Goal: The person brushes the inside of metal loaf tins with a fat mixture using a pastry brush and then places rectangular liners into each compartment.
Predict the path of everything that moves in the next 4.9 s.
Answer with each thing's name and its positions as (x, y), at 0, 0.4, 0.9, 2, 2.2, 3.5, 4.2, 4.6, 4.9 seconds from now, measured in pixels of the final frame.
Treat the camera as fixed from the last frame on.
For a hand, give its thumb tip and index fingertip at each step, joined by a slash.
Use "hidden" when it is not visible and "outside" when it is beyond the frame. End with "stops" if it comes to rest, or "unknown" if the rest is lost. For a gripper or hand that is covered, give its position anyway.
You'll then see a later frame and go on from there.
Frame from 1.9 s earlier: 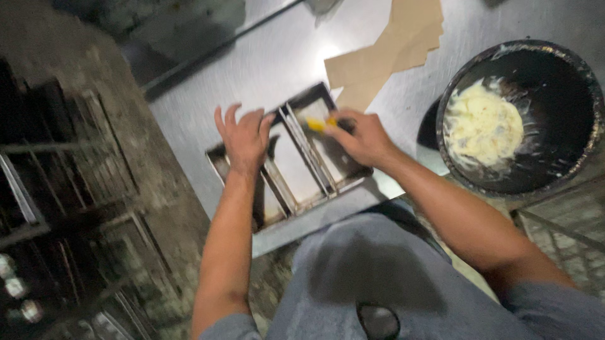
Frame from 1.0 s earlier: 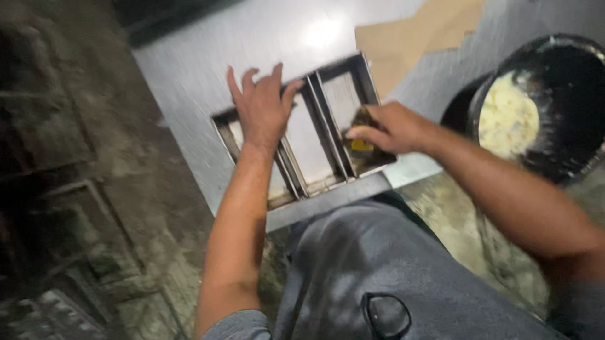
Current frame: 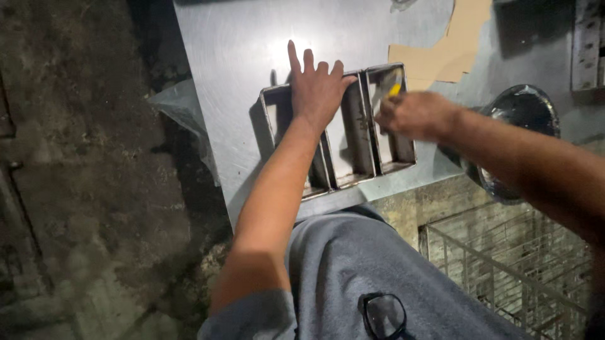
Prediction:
yellow-handled pastry brush: (394, 93) (458, 104) (544, 118) (361, 89) (342, 96) (351, 109) (367, 70) (360, 100) (383, 117)
three-compartment metal loaf tin: (340, 132) (338, 131) (339, 108) (338, 109) (335, 112) (346, 105) (340, 102) (347, 102) (337, 108)
left hand: (355, 80)/(337, 66) (352, 77)/(337, 63) (352, 55)/(332, 25) (278, 82)/(253, 70) (277, 88)/(255, 73) (276, 81)/(260, 66) stops
right hand: (401, 130)/(381, 121) (386, 154)/(387, 148) (553, 127)/(553, 122) (379, 108)/(368, 94) (376, 122)/(355, 101) (364, 121)/(354, 111) (385, 102)/(369, 82) (368, 108)/(362, 91) (395, 95)/(383, 96)

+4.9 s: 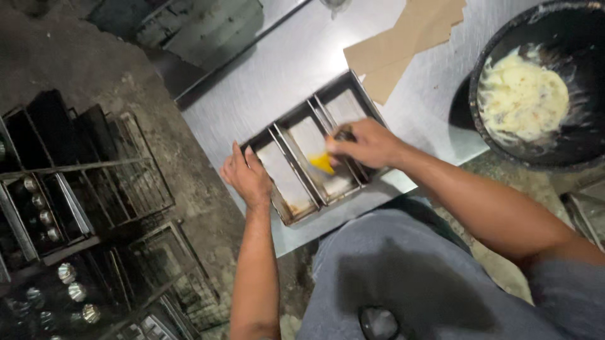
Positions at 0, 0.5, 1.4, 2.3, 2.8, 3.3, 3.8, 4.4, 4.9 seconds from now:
yellow-handled pastry brush: (327, 159) (322, 161) hidden (308, 175) (577, 90) (582, 67) (293, 190) (260, 154) (303, 191)
three-compartment metal loaf tin: (314, 148) (320, 148) (323, 161) (314, 158) (299, 124) (329, 130) (308, 138) (316, 134) (319, 130)
left hand: (250, 149)/(234, 140) (253, 148)/(240, 138) (267, 150)/(255, 142) (244, 145)/(241, 134) (224, 140)/(214, 131) (237, 156)/(231, 147) (246, 152)/(240, 145) (250, 149)/(241, 141) (250, 146)/(240, 139)
right hand: (327, 139)/(324, 138) (322, 156)/(326, 150) (305, 170)/(310, 151) (322, 191)/(323, 179) (600, 80)/outside outside (304, 193)/(291, 181) (273, 162)/(263, 149) (296, 183)/(295, 172)

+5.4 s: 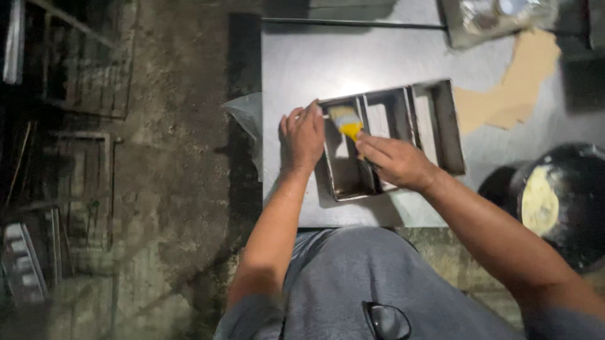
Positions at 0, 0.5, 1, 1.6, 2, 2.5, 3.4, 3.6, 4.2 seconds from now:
yellow-handled pastry brush: (354, 132) (341, 142) (359, 163) (354, 174) (366, 167) (415, 174) (522, 188) outside outside
three-compartment metal loaf tin: (391, 140) (389, 137) (389, 134) (393, 134) (396, 139) (401, 154) (372, 119) (360, 103) (391, 123)
left hand: (320, 113)/(316, 100) (317, 116)/(314, 99) (315, 113)/(314, 98) (319, 117)/(315, 101) (328, 120)/(320, 105) (337, 119)/(331, 105) (300, 114)/(292, 100) (293, 133)/(285, 124) (401, 113)/(415, 108)
right hand: (371, 149)/(355, 136) (357, 143)/(353, 128) (379, 152)/(371, 153) (359, 152)/(358, 154) (356, 151)/(364, 154) (347, 186)/(349, 181) (556, 209)/(555, 203) outside (387, 211)/(401, 157)

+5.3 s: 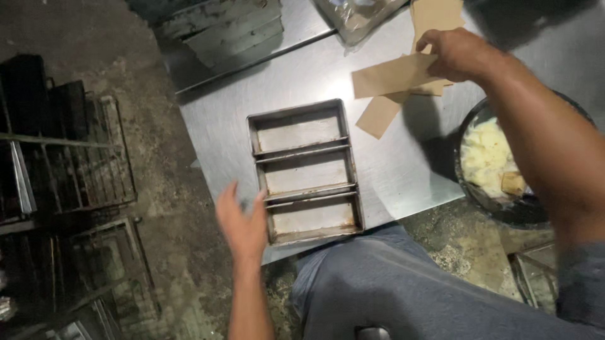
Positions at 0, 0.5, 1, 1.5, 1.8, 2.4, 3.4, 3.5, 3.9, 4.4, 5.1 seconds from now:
brown paper liner: (395, 76) (420, 104) (312, 125) (305, 131) (305, 131) (310, 129) (300, 136) stops
brown paper liner: (386, 108) (386, 108) (386, 108) (386, 108) (386, 108) (386, 108) (401, 100) (401, 95) (399, 159) (309, 199) (293, 179)
left hand: (262, 197)/(237, 183) (393, 129)/(388, 114) (265, 123)/(262, 122) (281, 125)/(232, 91) (278, 133)/(239, 84) (311, 152)/(283, 136) (262, 148)/(255, 139) (267, 154)/(258, 147) (392, 176)/(382, 130) (277, 198)/(279, 189) (269, 188)/(257, 169)
right hand: (433, 73)/(422, 49) (447, 110)/(452, 95) (347, 116)/(357, 114) (333, 121)/(341, 118) (335, 120)/(345, 114) (324, 157)/(340, 131) (421, 80)/(436, 74) (424, 74)/(434, 70) (424, 156)/(430, 149) (355, 193)/(360, 196) (328, 182)/(347, 167)

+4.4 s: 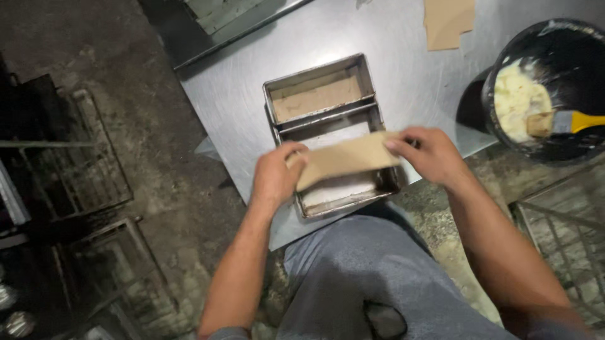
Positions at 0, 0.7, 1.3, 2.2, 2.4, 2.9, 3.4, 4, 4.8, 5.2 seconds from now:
brown paper liner: (346, 158) (323, 138) (321, 138) (325, 132) stops
brown paper liner: hidden hidden hidden (445, 18) (447, 14) (407, 66) (402, 189) (333, 178) (331, 176) (329, 174)
left hand: (308, 163)/(307, 153) (294, 154)/(279, 134) (321, 181)/(285, 154) (322, 176)/(289, 152) (322, 176)/(288, 150) (381, 149)/(352, 103) (383, 196)/(390, 191) (295, 179)/(291, 173) (327, 219)/(303, 185) (326, 213)/(293, 187)
right hand: (391, 146)/(394, 151) (357, 141)/(375, 122) (345, 168)/(361, 140) (402, 83)/(413, 71) (436, 58)/(438, 56) (418, 84)/(417, 86) (402, 207)/(397, 173) (372, 170)/(380, 167) (357, 210)/(361, 175) (347, 205)/(360, 174)

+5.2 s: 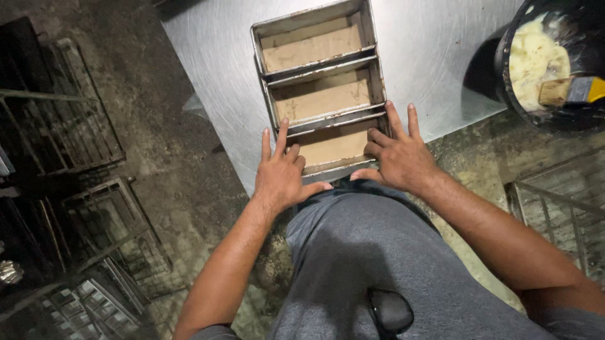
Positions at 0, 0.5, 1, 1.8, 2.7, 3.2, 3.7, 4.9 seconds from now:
three-compartment metal loaf tin: (323, 92) (323, 92) (351, 86) (334, 65) hidden hidden hidden hidden
brown paper liner: (312, 47) (312, 47) (312, 47) outside hidden hidden hidden hidden
brown paper liner: (323, 99) (323, 99) (323, 99) (328, 60) hidden hidden outside hidden
brown paper liner: (335, 147) (337, 145) (357, 143) (343, 150) hidden hidden hidden hidden
left hand: (331, 189)/(296, 161) (333, 180)/(299, 154) (331, 159)/(303, 130) (290, 133)/(261, 138) outside outside outside outside
right hand: (354, 181)/(369, 148) (356, 177)/(373, 136) (393, 138)/(407, 109) (402, 128)/(419, 96) outside outside outside (364, 40)/(369, 7)

